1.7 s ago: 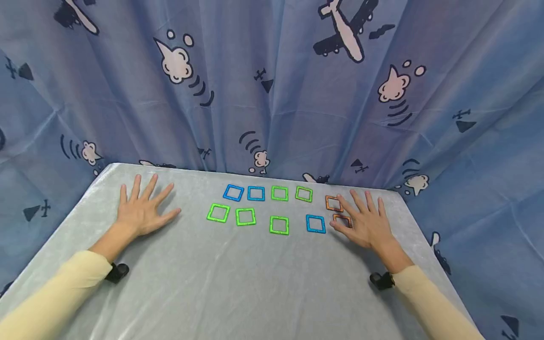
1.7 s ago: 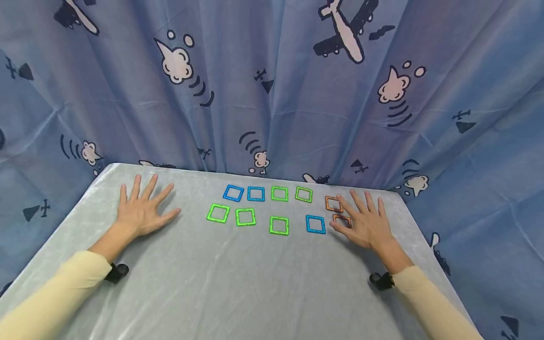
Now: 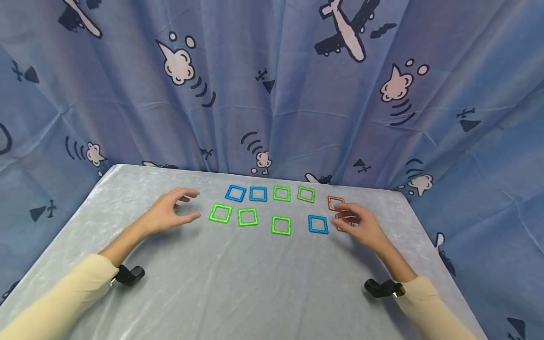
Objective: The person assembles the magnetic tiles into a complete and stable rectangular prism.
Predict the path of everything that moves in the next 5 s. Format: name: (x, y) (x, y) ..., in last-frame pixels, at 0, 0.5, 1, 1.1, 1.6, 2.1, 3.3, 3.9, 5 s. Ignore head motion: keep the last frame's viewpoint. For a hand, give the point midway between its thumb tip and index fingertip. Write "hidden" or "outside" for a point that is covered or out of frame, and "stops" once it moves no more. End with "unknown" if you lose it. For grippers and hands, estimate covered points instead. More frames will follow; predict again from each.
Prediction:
left hand: (209, 204) (221, 211) (231, 216) (233, 217) (240, 217) (250, 218) (258, 217) stops
right hand: (342, 214) (328, 217) (317, 218) (315, 219) (307, 222) (299, 224) (292, 226) stops

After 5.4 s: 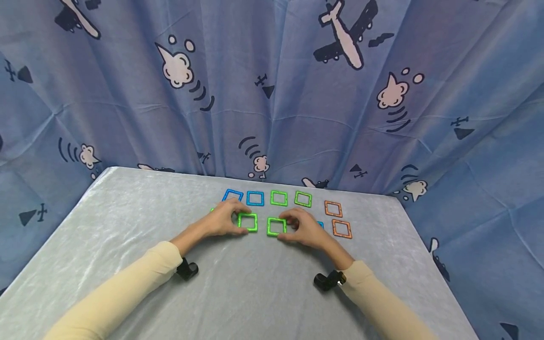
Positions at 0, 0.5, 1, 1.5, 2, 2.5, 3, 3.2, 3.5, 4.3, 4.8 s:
left hand: (259, 222) (262, 223) (264, 225) (264, 226) (258, 224) (244, 221) (231, 220) (225, 221) stops

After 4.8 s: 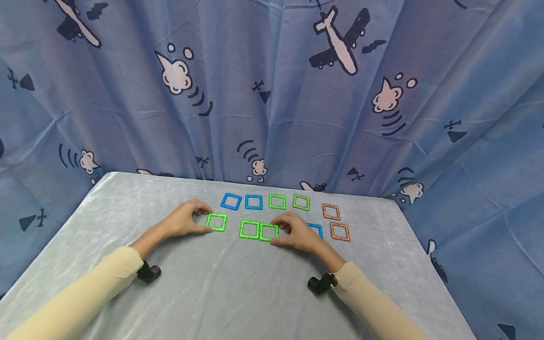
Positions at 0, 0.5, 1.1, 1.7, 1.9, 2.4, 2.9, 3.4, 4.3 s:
green square magnetic tile: (216, 222) (216, 221) (215, 221) (214, 220) (215, 220) (220, 219) (222, 218) (227, 221) (230, 223)
left hand: (222, 221) (222, 221) (221, 220) (221, 219) (222, 218) (226, 217) (228, 216) (234, 218) (238, 220)

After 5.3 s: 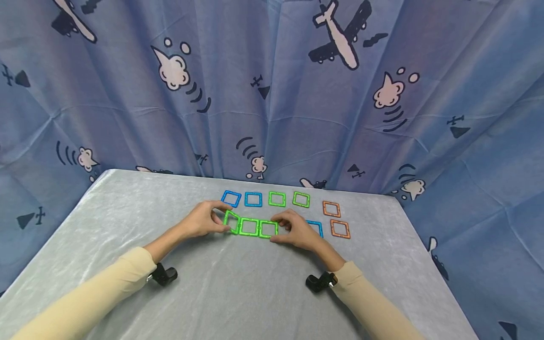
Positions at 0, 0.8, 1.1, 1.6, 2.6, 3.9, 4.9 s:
left hand: (241, 219) (242, 218) (244, 218) (246, 218) (250, 217) stops
right hand: (279, 230) (279, 230) (279, 229) (279, 230) (279, 229) (279, 229) (306, 213)

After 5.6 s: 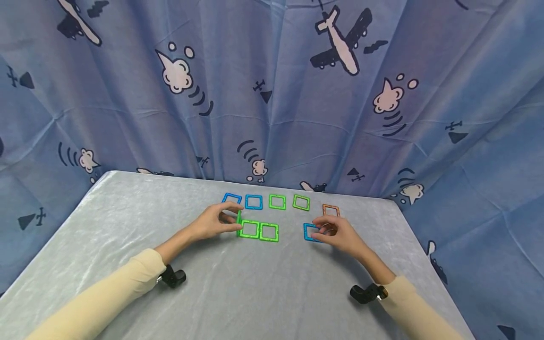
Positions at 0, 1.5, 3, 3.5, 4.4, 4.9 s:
blue square magnetic tile: (313, 231) (314, 232) (314, 230) (313, 231) (299, 232) (290, 231)
right hand: (321, 230) (324, 242) (327, 235) (328, 228) (314, 227) (304, 227)

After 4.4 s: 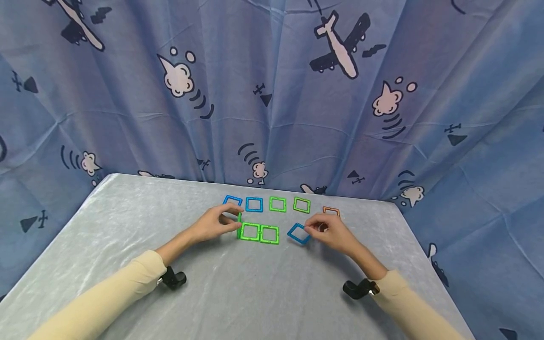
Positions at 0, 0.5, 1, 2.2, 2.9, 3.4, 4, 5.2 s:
blue square magnetic tile: (299, 234) (290, 233) (281, 233) (257, 238) (248, 238) (248, 238) stops
right hand: (314, 229) (304, 229) (295, 228) (270, 232) (260, 233) stops

